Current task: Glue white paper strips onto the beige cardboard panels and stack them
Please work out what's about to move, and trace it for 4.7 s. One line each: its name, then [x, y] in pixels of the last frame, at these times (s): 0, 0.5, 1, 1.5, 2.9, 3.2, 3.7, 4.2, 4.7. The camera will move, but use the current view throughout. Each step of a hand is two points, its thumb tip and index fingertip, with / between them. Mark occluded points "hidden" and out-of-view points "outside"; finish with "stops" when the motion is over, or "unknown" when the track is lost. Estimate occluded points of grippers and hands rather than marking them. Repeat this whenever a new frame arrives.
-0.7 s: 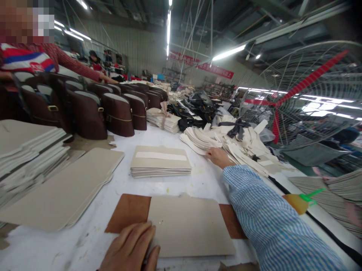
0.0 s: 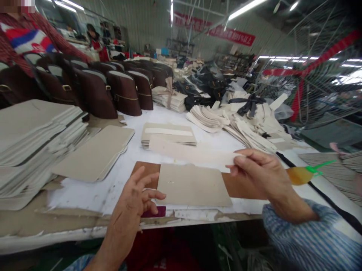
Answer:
white paper strip: [192, 154] [201, 198] [198, 182] [199, 180] [198, 179] [198, 179] [194, 181] stops
left hand: [137, 182]/[145, 170] [169, 197]/[164, 211] [165, 184]/[162, 184] [165, 182]/[162, 179] [164, 180]/[161, 180] [167, 185]/[168, 187] [163, 181]/[164, 178] [163, 180]/[165, 178] [163, 180]/[165, 175]
right hand: [233, 158]/[230, 161] [227, 198]/[225, 204] [218, 183]/[221, 186] [219, 183]/[221, 183] [219, 185]/[222, 187] stops

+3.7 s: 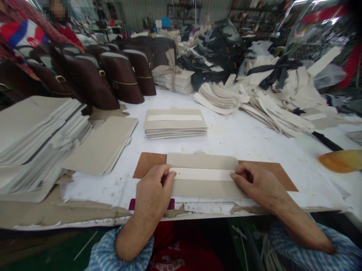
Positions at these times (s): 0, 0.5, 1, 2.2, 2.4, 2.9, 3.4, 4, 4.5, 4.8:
beige cardboard panel: [204, 175] [204, 175] [204, 175] [206, 176] [204, 179] [197, 160] [172, 116] [161, 121] stops
white paper strip: [203, 174] [203, 173] [203, 172] [208, 177] [206, 180] [195, 163] [170, 114] [150, 121] stops
left hand: [170, 172]/[171, 168] [170, 171]/[172, 167] [170, 170]/[172, 165] [181, 192]/[170, 172] [172, 192]/[170, 173] [153, 181]/[144, 155] [163, 175]/[161, 158] [171, 182]/[178, 178] [146, 193]/[150, 189] [142, 191]/[148, 189]
right hand: [234, 174]/[239, 177] [234, 174]/[239, 178] [234, 174]/[239, 178] [250, 184]/[239, 173] [238, 185]/[238, 171] [239, 150]/[250, 137] [197, 115]/[204, 108] [160, 129]/[158, 125] [100, 176]/[104, 169] [105, 162]/[107, 165]

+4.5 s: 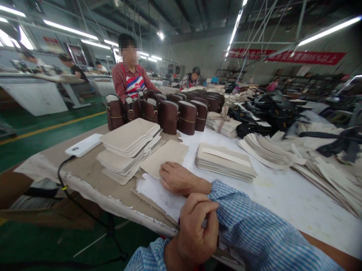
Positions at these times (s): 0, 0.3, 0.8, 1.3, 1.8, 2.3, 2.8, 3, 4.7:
beige cardboard panel: [166, 157] [167, 154] [167, 151] [188, 120] [277, 86] [245, 170] [290, 210] [260, 232] [260, 226]
left hand: [210, 211]/[221, 208] [207, 208]/[218, 207] [166, 174]/[171, 170] [181, 180]/[175, 167] [179, 180]/[175, 167] [225, 194]/[223, 205] [229, 203]/[235, 198] [206, 206]/[219, 204] [235, 234]/[241, 229]
right hand: [161, 181]/[162, 176] [166, 171]/[165, 174] [168, 162]/[173, 164] [202, 116]/[207, 120] [313, 76]/[340, 76] [326, 149]/[326, 159] [353, 226]/[354, 220] [332, 270]/[305, 255] outside

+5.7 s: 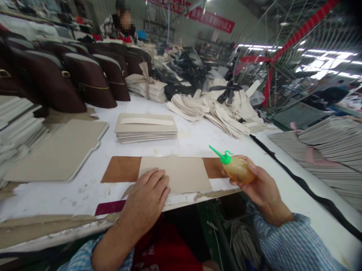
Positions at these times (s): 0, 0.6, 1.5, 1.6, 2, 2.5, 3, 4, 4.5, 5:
glue bottle with green nozzle: [238, 169] [235, 171] [227, 165] [226, 165] [225, 163] [229, 166] [222, 162] [178, 163] [181, 167] [225, 155]
left hand: [167, 187]/[169, 179] [168, 187]/[169, 178] [168, 187]/[169, 179] [168, 187]/[169, 179] [167, 187]/[170, 178] [167, 188]/[169, 178] [160, 194]/[163, 186] [156, 195]/[158, 194] stops
right hand: [245, 163]/[236, 161] [227, 172]/[235, 162] [221, 167]/[224, 159] [219, 166]/[223, 158] [217, 163]/[223, 156] [221, 168]/[226, 159] [213, 159]/[220, 152] [173, 166]/[180, 156] [175, 170]/[182, 160] [227, 148]/[224, 147]

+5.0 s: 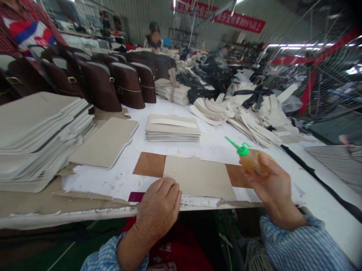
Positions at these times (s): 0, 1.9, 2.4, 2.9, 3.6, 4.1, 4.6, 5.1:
glue bottle with green nozzle: [254, 162] [294, 161] stops
white paper strip: hidden [206, 113] [204, 116] [214, 104] [198, 190] [196, 175] stops
right hand: [257, 155]/[253, 154] [217, 125]/[214, 125] [212, 127]/[215, 126] [230, 105]/[226, 109] [235, 189]/[230, 198] [224, 175]/[227, 174] stops

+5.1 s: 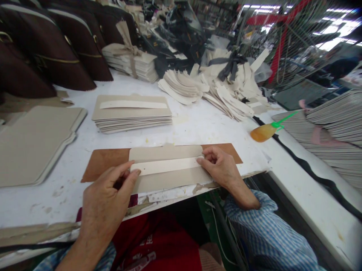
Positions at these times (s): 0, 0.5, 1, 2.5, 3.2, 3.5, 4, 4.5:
beige cardboard panel: [168, 166] [168, 166] [168, 166] [168, 166] [168, 166] [168, 166] [168, 167] [165, 178]
white paper strip: [167, 165] [167, 166] [170, 167] [170, 166] [172, 165] [169, 165] [168, 164] [164, 174]
left hand: [135, 171]/[134, 165] [136, 171]/[134, 166] [137, 182]/[141, 180] [134, 169]/[136, 165] [152, 181]/[152, 167] [163, 192]/[155, 168] [142, 187]/[134, 169] [117, 187]/[119, 169]
right hand: [199, 158]/[203, 157] [199, 160]/[202, 158] [199, 161]/[202, 163] [199, 163]/[203, 166] [201, 165]/[195, 164] [206, 175]/[186, 162] [212, 169]/[203, 160] [195, 168]/[207, 157]

